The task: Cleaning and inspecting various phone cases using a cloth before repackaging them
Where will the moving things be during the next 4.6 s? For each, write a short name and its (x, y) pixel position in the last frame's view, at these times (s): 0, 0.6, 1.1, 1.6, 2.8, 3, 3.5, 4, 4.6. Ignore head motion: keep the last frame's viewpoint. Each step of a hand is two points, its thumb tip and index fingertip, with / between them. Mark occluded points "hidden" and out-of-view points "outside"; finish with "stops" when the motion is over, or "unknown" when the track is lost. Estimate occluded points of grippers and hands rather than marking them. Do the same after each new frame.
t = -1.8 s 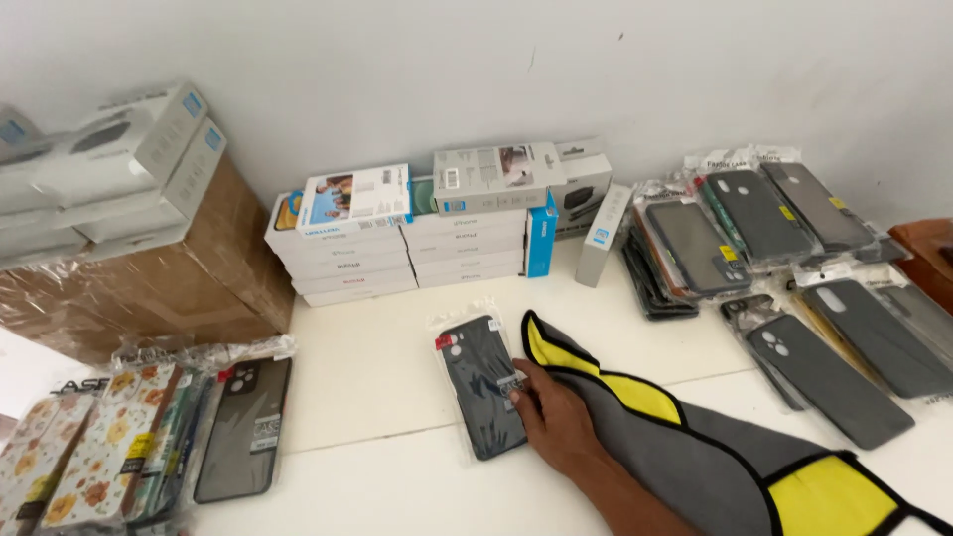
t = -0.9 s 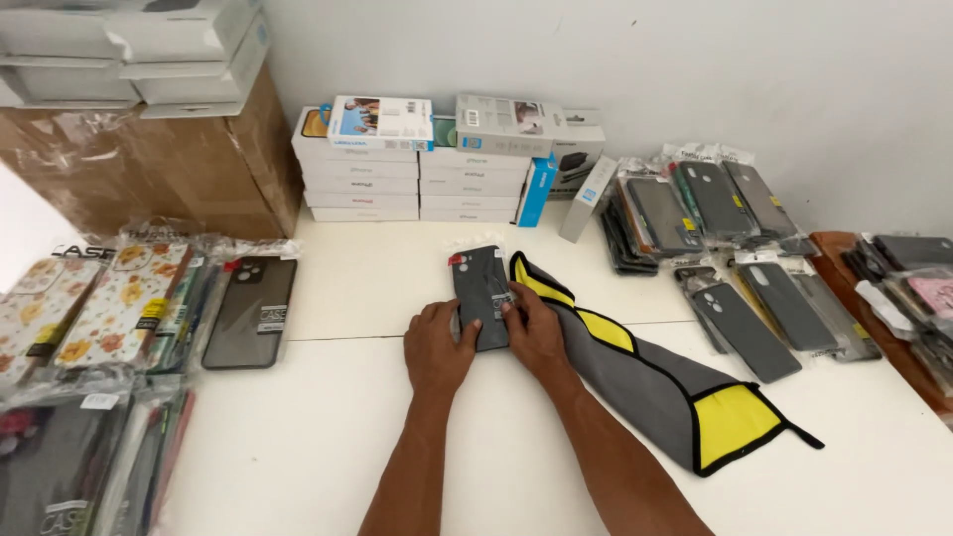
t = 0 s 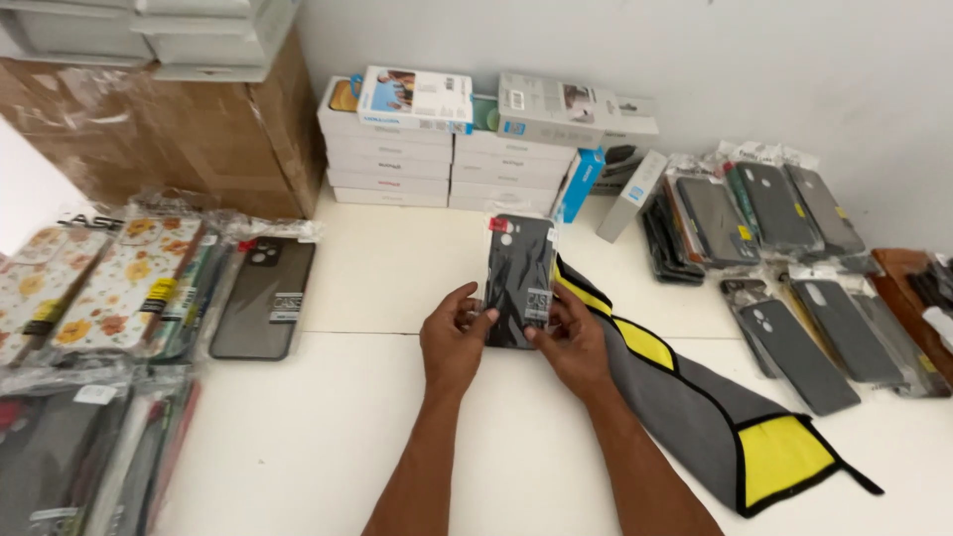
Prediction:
black phone case: (518, 280) (490, 275) (480, 281) (454, 274) (443, 266) (455, 266) (478, 278) (471, 284) (467, 285)
clear plastic packaging sleeve: (518, 275) (489, 273) (475, 279) (453, 273) (443, 265) (453, 264) (474, 276) (465, 282) (460, 283)
white foam insert: hidden (492, 271) (480, 278) (453, 271) (443, 266) (455, 266) (478, 278) (471, 284) (467, 285)
left hand: (493, 314)/(474, 287) (501, 298)/(508, 306) (513, 303)/(505, 302) (470, 277)/(477, 284) (443, 269)/(457, 270) (458, 269)/(474, 265) (493, 286)/(496, 278) (388, 272)/(424, 262) (380, 273)/(411, 262)
right hand: (525, 333)/(553, 284) (492, 347)/(490, 324) (521, 321)/(532, 293) (512, 326)/(510, 330) (503, 329)/(495, 322) (523, 319)/(525, 300) (535, 309)/(548, 294) (541, 307)/(538, 305) (530, 316)/(536, 293)

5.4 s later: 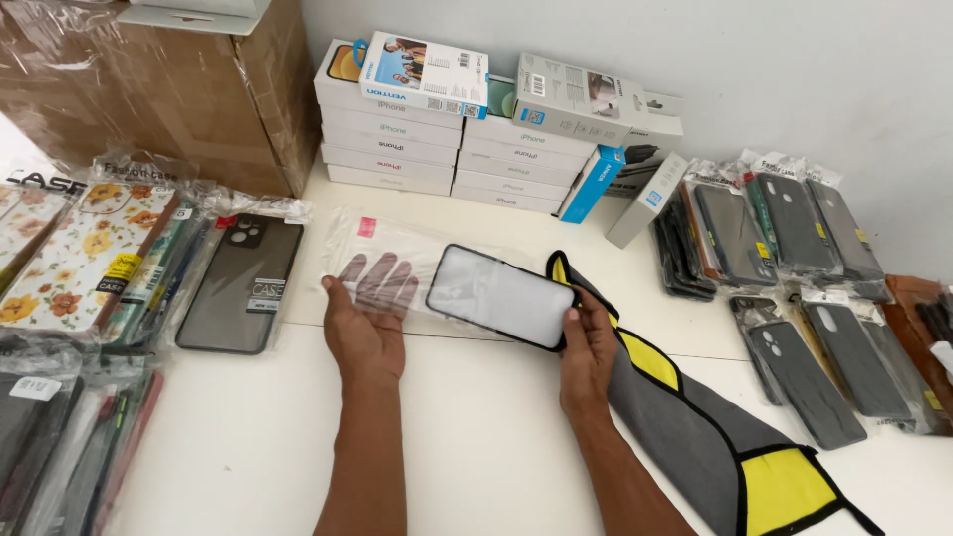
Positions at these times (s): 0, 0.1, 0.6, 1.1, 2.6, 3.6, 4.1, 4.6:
black phone case: (502, 298) (508, 298) (557, 270) (548, 262) (457, 290) (465, 290) (456, 290) (436, 291)
clear plastic packaging sleeve: (415, 271) (405, 274) (382, 272) (480, 366) stops
white foam insert: (502, 298) (508, 298) (555, 269) (547, 260) (486, 280) (530, 261) (527, 252) (505, 263)
left hand: (324, 277)/(362, 257) (311, 280)/(350, 260) (279, 289)/(317, 269) (367, 269)/(315, 256) (496, 308)/(463, 264) (485, 309)/(464, 279) (470, 297)/(457, 280) (445, 298)/(433, 286)
right hand: (576, 309)/(575, 289) (583, 309)/(581, 288) (607, 310)/(607, 296) (574, 309)/(594, 290) (524, 332)/(523, 310) (583, 313)/(565, 301) (571, 310)/(571, 292) (561, 325)/(574, 300)

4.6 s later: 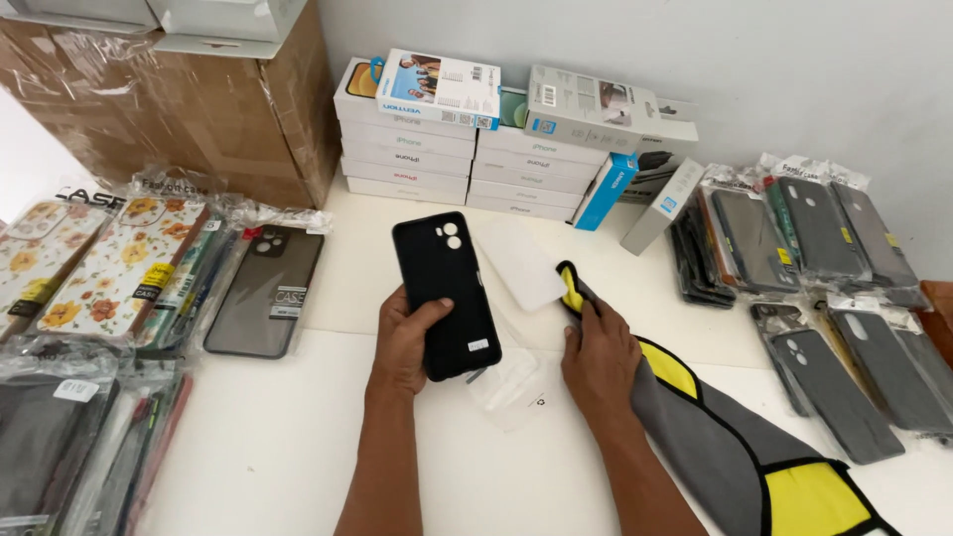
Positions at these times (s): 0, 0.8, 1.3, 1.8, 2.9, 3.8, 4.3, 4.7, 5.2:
black phone case: (447, 295) (461, 310) (461, 311) (462, 311) (421, 307) (400, 302) (437, 304) (477, 328) (535, 372)
gray and yellow cloth: (715, 426) (705, 432) (704, 429) (705, 429) (726, 436) (698, 504) (710, 488) (764, 523) outside
left hand: (456, 302)/(444, 290) (472, 300)/(462, 298) (470, 298)/(460, 297) (470, 298)/(460, 296) (417, 290)/(402, 286) (340, 298)/(314, 293) (378, 310)/(356, 303) (419, 317)/(420, 286) (504, 361)/(489, 333)
right hand: (572, 329)/(586, 304) (573, 321)/(578, 309) (571, 321)/(576, 309) (573, 319)/(577, 308) (621, 305)/(621, 297) (500, 446)/(494, 380) (541, 400)/(543, 373) (600, 491)/(587, 457) (608, 489)/(601, 466)

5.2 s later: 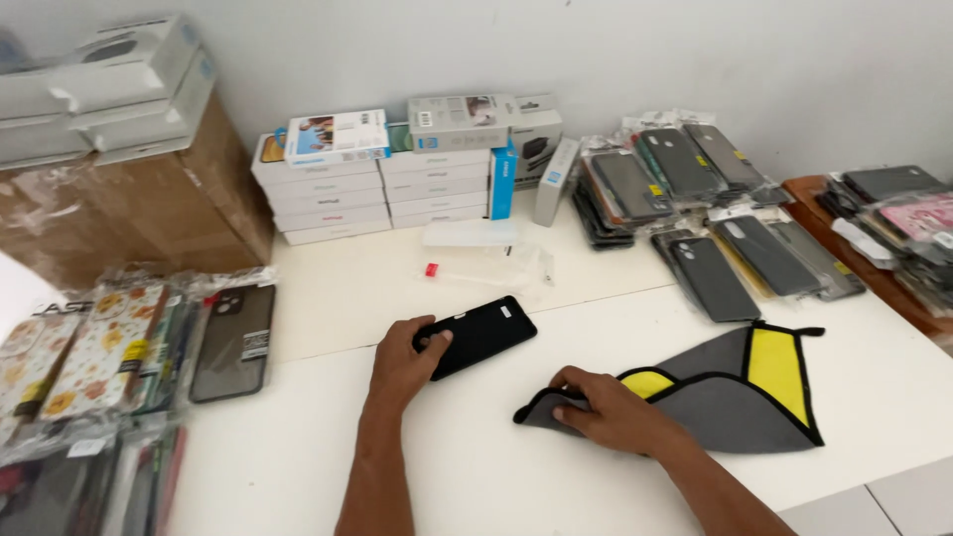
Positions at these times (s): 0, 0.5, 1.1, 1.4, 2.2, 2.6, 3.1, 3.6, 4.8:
black phone case: (476, 337) (498, 348) (490, 352) stops
gray and yellow cloth: (692, 400) (682, 377) (656, 374) (651, 372) (655, 374) (620, 382) (622, 376) (703, 378) (684, 381)
left hand: (445, 333)/(433, 318) (481, 391)/(452, 329) (476, 394)/(446, 328) (474, 394)/(448, 331) (465, 397)/(443, 332) (463, 395)/(445, 330) (462, 398)/(442, 333) (465, 397)/(445, 337) (471, 392)/(448, 335)
right hand: (557, 409)/(551, 395) (544, 329)/(527, 307) (500, 342)/(501, 329) (501, 343)/(486, 339) (502, 344)/(498, 337) (462, 358)/(454, 355) (487, 379)/(477, 388) (551, 332)/(541, 329) (518, 334)/(518, 325)

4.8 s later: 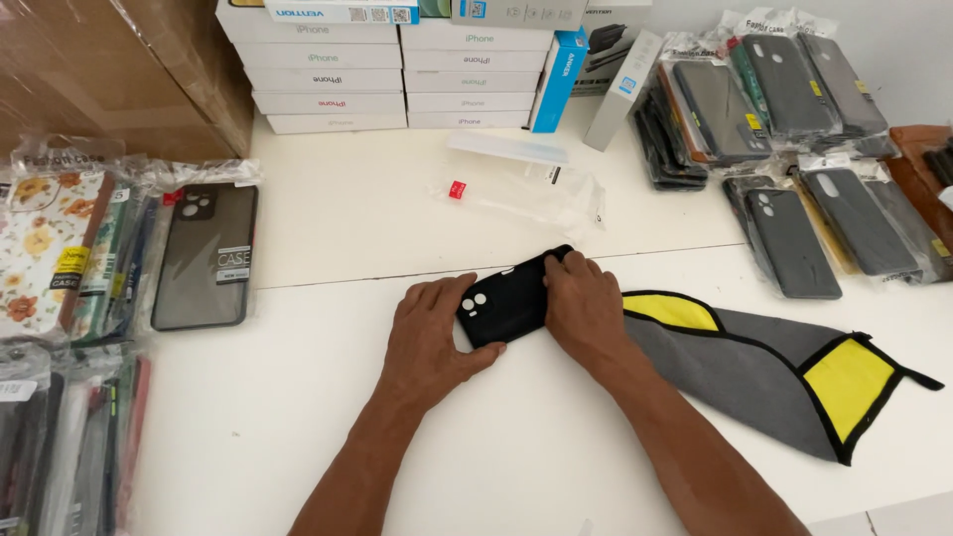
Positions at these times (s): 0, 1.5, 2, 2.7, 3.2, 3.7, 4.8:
black phone case: (518, 298) (520, 298) (519, 300) (529, 297) (530, 298) (522, 300) (537, 291)
gray and yellow cloth: (744, 363) (733, 356) (750, 356) (695, 368) (704, 367) (744, 373) (743, 358)
left hand: (495, 349)/(472, 277) (495, 351)/(472, 280) (494, 346)/(471, 281) (490, 349)/(475, 277) (493, 348)/(474, 277) (493, 347)/(475, 284) (490, 327)/(480, 308)
right hand: (550, 281)/(550, 269) (544, 301)/(519, 299) (576, 296)/(578, 290) (488, 328)/(488, 342) (512, 307)/(492, 297) (573, 286)/(575, 267) (672, 269)/(669, 261)

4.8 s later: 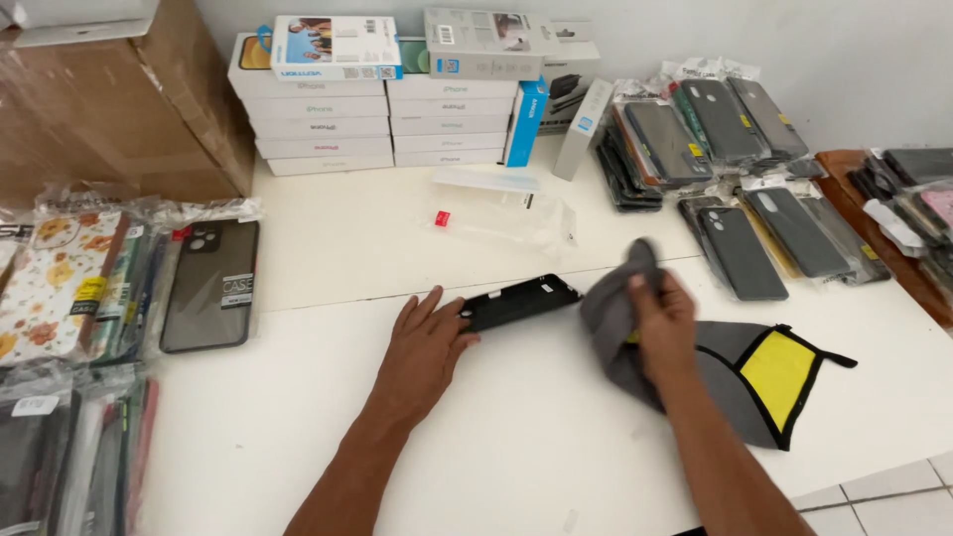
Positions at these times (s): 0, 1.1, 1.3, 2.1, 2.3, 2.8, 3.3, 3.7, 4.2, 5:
black phone case: (515, 304) (457, 302) (457, 305) (454, 305) (460, 302) stops
gray and yellow cloth: (703, 354) (638, 352) (693, 359) (651, 338) (673, 340) (654, 345) (695, 349) (678, 348) (612, 343) (612, 344)
left hand: (474, 338)/(464, 323) (448, 356)/(400, 274) (449, 356)/(405, 273) (446, 355)/(397, 267) (446, 354)/(403, 271) (446, 357)/(409, 277) stops
right hand: (635, 279)/(632, 272) (463, 317)/(456, 311) (516, 284)/(514, 280) (485, 268)/(483, 263) (510, 269)/(507, 265) (494, 321)/(483, 321) (509, 293)/(500, 292) (517, 309)/(501, 303) (426, 313)/(425, 306) (422, 310)/(420, 303)

